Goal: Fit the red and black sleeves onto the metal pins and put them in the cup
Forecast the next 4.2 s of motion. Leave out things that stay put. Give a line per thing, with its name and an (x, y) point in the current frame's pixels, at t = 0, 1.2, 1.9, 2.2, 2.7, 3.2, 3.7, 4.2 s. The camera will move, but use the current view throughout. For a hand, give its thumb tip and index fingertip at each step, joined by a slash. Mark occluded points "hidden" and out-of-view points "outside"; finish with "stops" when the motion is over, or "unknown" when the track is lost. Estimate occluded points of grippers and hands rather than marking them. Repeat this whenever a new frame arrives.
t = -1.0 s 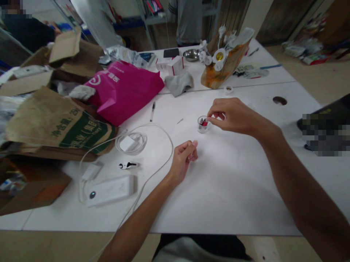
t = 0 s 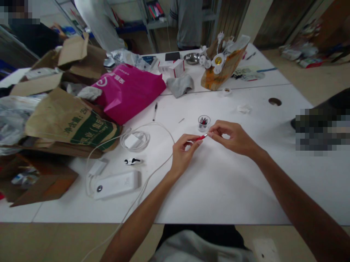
red sleeve: (199, 138) (207, 143) (204, 144) (203, 145) (204, 142) stops
small metal pin tip: (205, 135) hidden hidden hidden (209, 141) stops
left hand: (202, 140)/(201, 138) (204, 143)/(205, 141) (203, 140)/(203, 145) (201, 138)/(202, 151) (207, 145)/(206, 142) stops
right hand: (208, 135)/(209, 137) (210, 144)/(207, 143) (210, 145)/(206, 142) (210, 145)/(206, 144) (209, 143)/(207, 141) stops

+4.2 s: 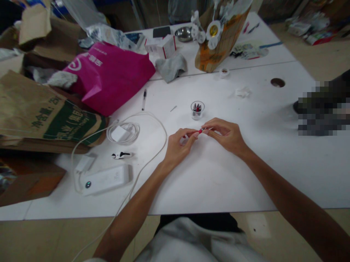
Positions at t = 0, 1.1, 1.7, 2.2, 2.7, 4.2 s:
red sleeve: (198, 132) (195, 132) (197, 132) (197, 133) (196, 133) (188, 127)
left hand: (198, 134)/(199, 133) (199, 134)/(197, 132) (197, 130)/(196, 136) (202, 136)/(201, 132) (202, 135)/(200, 132) (194, 128)/(188, 124)
right hand: (203, 132)/(202, 129) (202, 133)/(201, 131) (202, 134)/(201, 129) (203, 133)/(202, 131) (203, 133)/(202, 132) (208, 128)/(210, 123)

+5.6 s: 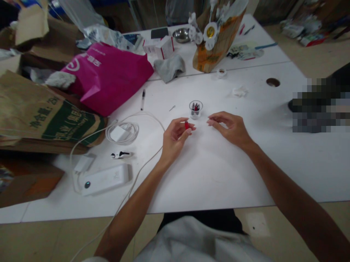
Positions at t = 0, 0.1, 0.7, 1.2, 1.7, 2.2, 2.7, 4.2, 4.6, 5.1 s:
red sleeve: (187, 125) (185, 124) (185, 126) (186, 125) (188, 128) (184, 131) stops
small metal pin tip: (208, 120) (210, 115) (214, 115) (213, 123) (216, 127) stops
left hand: (195, 129)/(189, 121) (194, 127)/(187, 118) (185, 121)/(186, 121) (193, 127)/(188, 122) (197, 136)/(189, 122) (189, 139)/(186, 127) (188, 140)/(186, 128) (172, 116)/(173, 119) (180, 122)/(178, 123) (178, 122)/(178, 123)
right hand: (208, 122)/(208, 120) (210, 120)/(210, 117) (214, 116)/(214, 116) (213, 125)/(215, 124) (217, 128)/(218, 127) (218, 128)/(218, 127) (217, 128)/(219, 127) (236, 99)/(233, 106) (235, 100)/(232, 106) (199, 102)/(199, 102)

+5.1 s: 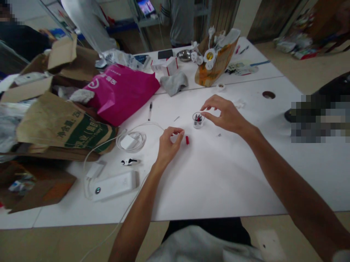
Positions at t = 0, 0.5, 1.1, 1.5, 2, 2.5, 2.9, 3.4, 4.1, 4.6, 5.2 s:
black sleeve: hidden hidden hidden hidden (201, 115) (193, 125) (190, 133) (196, 138) (200, 139) stops
small metal pin tip: hidden hidden hidden hidden (203, 111) (196, 122) (194, 130) (202, 138) stops
left hand: (183, 132)/(183, 133) (184, 133)/(184, 134) (184, 133)/(184, 134) (184, 133)/(185, 134) (184, 133)/(185, 134) (194, 137)/(190, 130) (192, 136)/(192, 135) (197, 140)/(197, 138) (199, 141)/(198, 141) stops
right hand: (202, 114)/(201, 114) (198, 117)/(197, 117) (196, 118)/(195, 119) (198, 116)/(197, 117) (203, 111)/(203, 111) (196, 121)/(196, 122) (197, 131)/(197, 131) (202, 140)/(201, 138) (204, 138)/(204, 138) stops

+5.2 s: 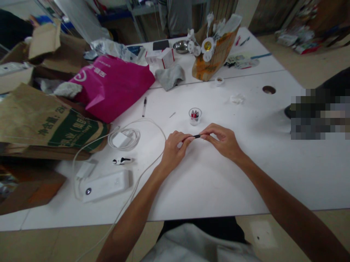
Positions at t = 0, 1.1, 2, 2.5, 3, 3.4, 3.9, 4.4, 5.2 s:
black sleeve: (196, 136) (195, 136) (194, 137) (196, 138) (200, 145) (201, 141) (201, 143) (201, 145) (197, 141)
small metal pin tip: (201, 135) (200, 135) (200, 135) (201, 136) (203, 138) (201, 136) (201, 137) (201, 138) (210, 121)
left hand: (193, 138)/(194, 139) (194, 140)/(195, 134) (196, 140)/(196, 135) (198, 141)/(200, 139) (202, 145)/(204, 148) (203, 145)/(202, 144) (205, 147)/(206, 145) (205, 147)/(206, 147) (199, 141)/(199, 136)
right hand: (200, 137)/(200, 137) (200, 135)/(198, 137) (200, 138)/(200, 134) (200, 139)/(200, 135) (203, 140)/(200, 134) (201, 139)/(202, 135) (202, 137)/(201, 134) (201, 141)/(201, 137) (211, 126)/(210, 122)

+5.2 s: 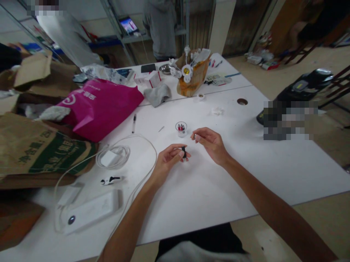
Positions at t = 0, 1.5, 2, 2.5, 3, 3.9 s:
black sleeve: (184, 152) (170, 141) (171, 141) (173, 141) (176, 148) (175, 149)
small metal pin tip: (194, 134) (199, 130) (199, 130) (198, 131) (205, 129) (205, 141)
left hand: (185, 152)/(186, 147) (177, 148)/(169, 136) (179, 150)/(170, 135) (180, 149)/(171, 134) (179, 155)/(176, 143) (179, 157)/(176, 146)
right hand: (195, 138)/(194, 134) (198, 134)/(201, 130) (199, 133)/(201, 129) (198, 133)/(199, 131) (206, 131)/(207, 130) (205, 142)/(207, 142)

